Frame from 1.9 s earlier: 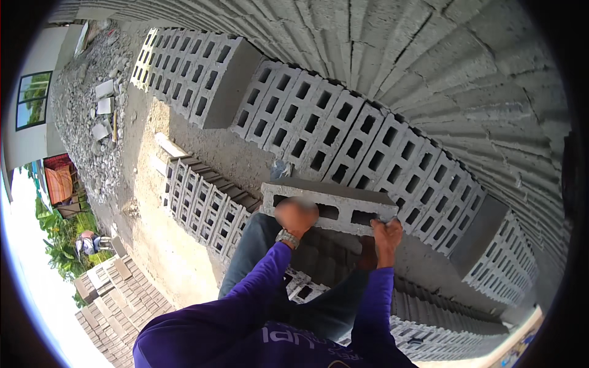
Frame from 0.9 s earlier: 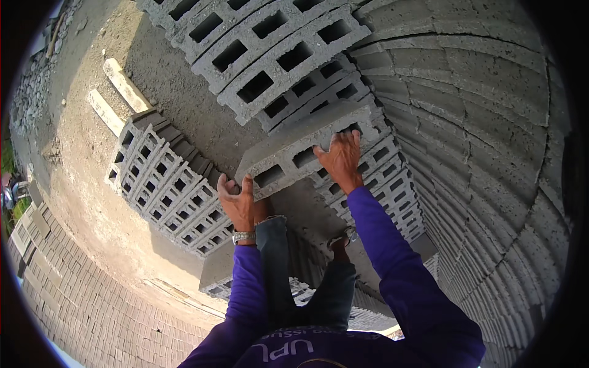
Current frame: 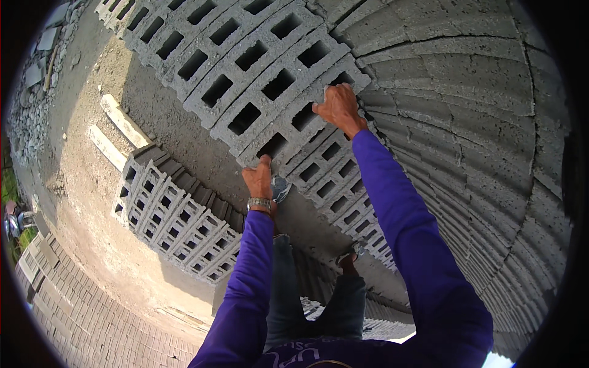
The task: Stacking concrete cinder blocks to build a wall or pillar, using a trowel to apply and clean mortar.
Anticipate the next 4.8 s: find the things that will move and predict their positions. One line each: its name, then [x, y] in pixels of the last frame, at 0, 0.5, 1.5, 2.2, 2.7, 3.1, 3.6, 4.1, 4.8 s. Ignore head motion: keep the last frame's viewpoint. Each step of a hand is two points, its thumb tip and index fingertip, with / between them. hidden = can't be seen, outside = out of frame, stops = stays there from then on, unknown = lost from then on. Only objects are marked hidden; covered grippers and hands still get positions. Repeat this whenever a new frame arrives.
gray three-hole cinder block: [430, 274] [430, 274] [428, 273] [417, 284] [377, 265] [327, 198] [317, 178] [323, 164] [334, 144]
left hand: [266, 156]/[256, 165] [244, 167]/[234, 165] [429, 273]/[435, 266] [407, 270]/[409, 265] [343, 251]/[326, 251] [306, 196]/[293, 208] [271, 218]/[263, 222] [286, 199]/[281, 210] [271, 206]/[267, 203]
right hand: [316, 105]/[328, 103] [344, 170]/[344, 162] [405, 279]/[397, 278] [387, 295]/[382, 295] [384, 260]/[388, 258] [364, 168]/[371, 161] [326, 174]/[338, 156] [334, 154]/[342, 146] [356, 209]/[357, 202]

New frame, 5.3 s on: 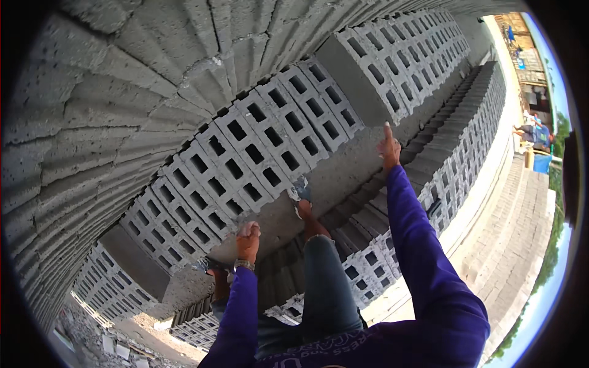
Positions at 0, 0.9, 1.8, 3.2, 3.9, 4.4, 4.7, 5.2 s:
gray three-hole cinder block: [373, 75] [346, 115] [318, 146] [155, 270] [139, 259] [135, 264] stops
left hand: [255, 226]/[256, 224] [351, 108]/[345, 87] [325, 137]/[322, 137] [186, 295]/[197, 290] [171, 280]/[178, 285] [164, 287]/[174, 284] [209, 275]/[214, 271] [299, 219]/[298, 218]
right hand: [387, 127]/[382, 135] [346, 164]/[338, 172] [360, 189]/[361, 186] [150, 270]/[138, 259] [132, 250]/[131, 246] [139, 252]/[138, 240] [305, 207]/[307, 199] [408, 113]/[401, 123]

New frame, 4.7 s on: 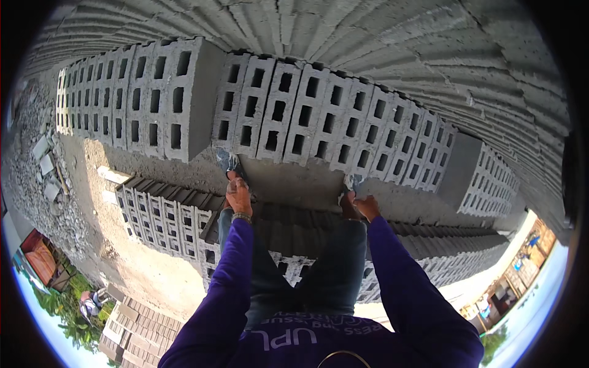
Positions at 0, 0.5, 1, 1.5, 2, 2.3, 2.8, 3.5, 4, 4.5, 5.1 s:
gray three-hole cinder block: [471, 179] [471, 179] [465, 178] [450, 189] [432, 188] [400, 199] [254, 156] [221, 137] [212, 119] [202, 110] [200, 106]
left hand: [235, 180]/[241, 180] [353, 205]/[350, 204] [345, 203]/[339, 201] [444, 185]/[450, 172] [425, 177]/[424, 174] [376, 195]/[364, 187] [256, 165]/[250, 180] [230, 184]/[233, 186] [222, 168]/[222, 167] [209, 152]/[218, 157] [295, 175]/[296, 175]
right hand: [351, 200]/[355, 196] [448, 209]/[437, 210] [450, 197]/[442, 201] [410, 204]/[401, 205] [400, 218]/[392, 221] [404, 223]/[403, 228] [301, 118]/[309, 109] [242, 128]/[244, 105] [226, 105]/[232, 94] [210, 94]/[210, 77] [407, 198]/[404, 203]

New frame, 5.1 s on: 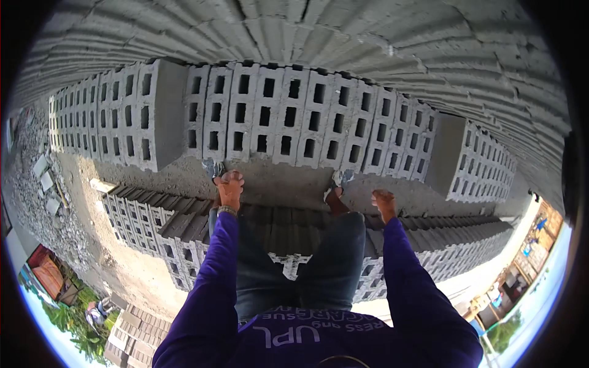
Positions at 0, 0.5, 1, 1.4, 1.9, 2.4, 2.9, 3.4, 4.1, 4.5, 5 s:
gray three-hole cinder block: [459, 163] [459, 163] [448, 164] [426, 175] [421, 175] [304, 183] [180, 148] [170, 139] [174, 118] [167, 116] [167, 116]
left hand: [240, 172]/[244, 172] [341, 210]/[336, 205] [367, 177]/[364, 172] [425, 176]/[432, 165] [421, 163]/[417, 162] [297, 186]/[283, 187] [192, 157]/[198, 169] [186, 182]/[193, 186] [185, 157]/[190, 161] [180, 165]/[192, 170] [252, 168]/[254, 164]
right hand: [378, 190]/[376, 196] [452, 191]/[443, 192] [422, 188]/[412, 190] [390, 206]/[381, 202] [390, 207]/[382, 203] [359, 186]/[371, 184] [194, 100]/[201, 88] [179, 129]/[175, 111] [185, 102]/[188, 96] [185, 107]/[193, 97] [331, 184]/[331, 186]

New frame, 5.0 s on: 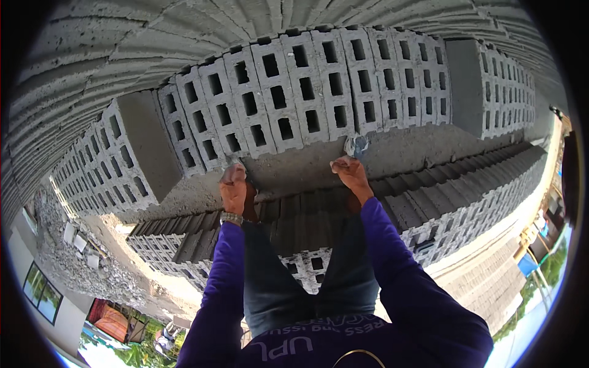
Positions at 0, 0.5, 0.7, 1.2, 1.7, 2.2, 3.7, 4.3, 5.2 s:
gray three-hole cinder block: [335, 85] [335, 85] [333, 77] [339, 78] [355, 80] stops
gray three-hole cinder block: [364, 81] [364, 81] [364, 81] [364, 81] [365, 77] [362, 77] [425, 86] stops
gray three-hole cinder block: [389, 79] [389, 79] [389, 79] [389, 79] [389, 79] [389, 79] [419, 80] [439, 86] [439, 86]
gray three-hole cinder block: [410, 78] [410, 78] [410, 78] [410, 78] [410, 78] [410, 78] [410, 78] [423, 70] [440, 86]
left hand: [234, 171]/[237, 165] [378, 116]/[376, 100] [373, 107]/[370, 91] [368, 106]/[363, 95] [394, 105]/[392, 89] [389, 103]/[387, 91] [427, 103]/[422, 92] [448, 103]/[443, 89] [393, 160]/[388, 151]
right hand: [331, 161]/[334, 162] [374, 146]/[372, 146] [398, 139]/[391, 141] [404, 138]/[398, 139] [407, 135]/[401, 136] [410, 135]/[403, 136] [419, 135]/[410, 135] [426, 133]/[416, 132] [410, 168]/[401, 167]

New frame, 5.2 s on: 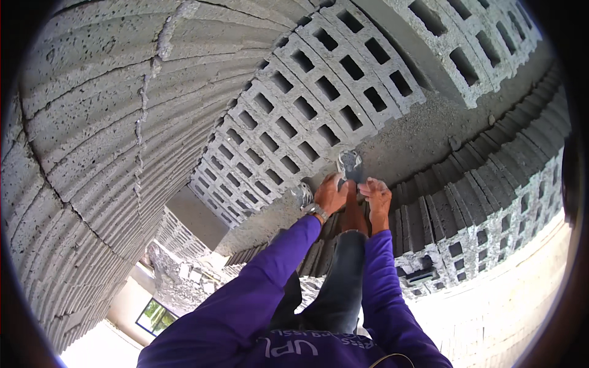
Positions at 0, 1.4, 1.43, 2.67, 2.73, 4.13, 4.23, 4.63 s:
gray three-hole cinder block: [427, 18] [403, 33] [405, 38] [226, 215] [221, 222] [198, 218] stops
left hand: [347, 183]/[342, 173] [393, 16]/[385, 12] [391, 20]/[384, 16] [226, 233]/[237, 235] [224, 244]/[234, 242] [215, 236]/[228, 233] [220, 243]/[233, 237] [287, 212]/[292, 210]
right hand: [374, 181]/[371, 180] [460, 89]/[454, 98] [460, 93]/[454, 101] [197, 203]/[193, 193] [196, 212]/[189, 203] [191, 218]/[183, 207] [190, 223]/[185, 212] [383, 150]/[397, 146]

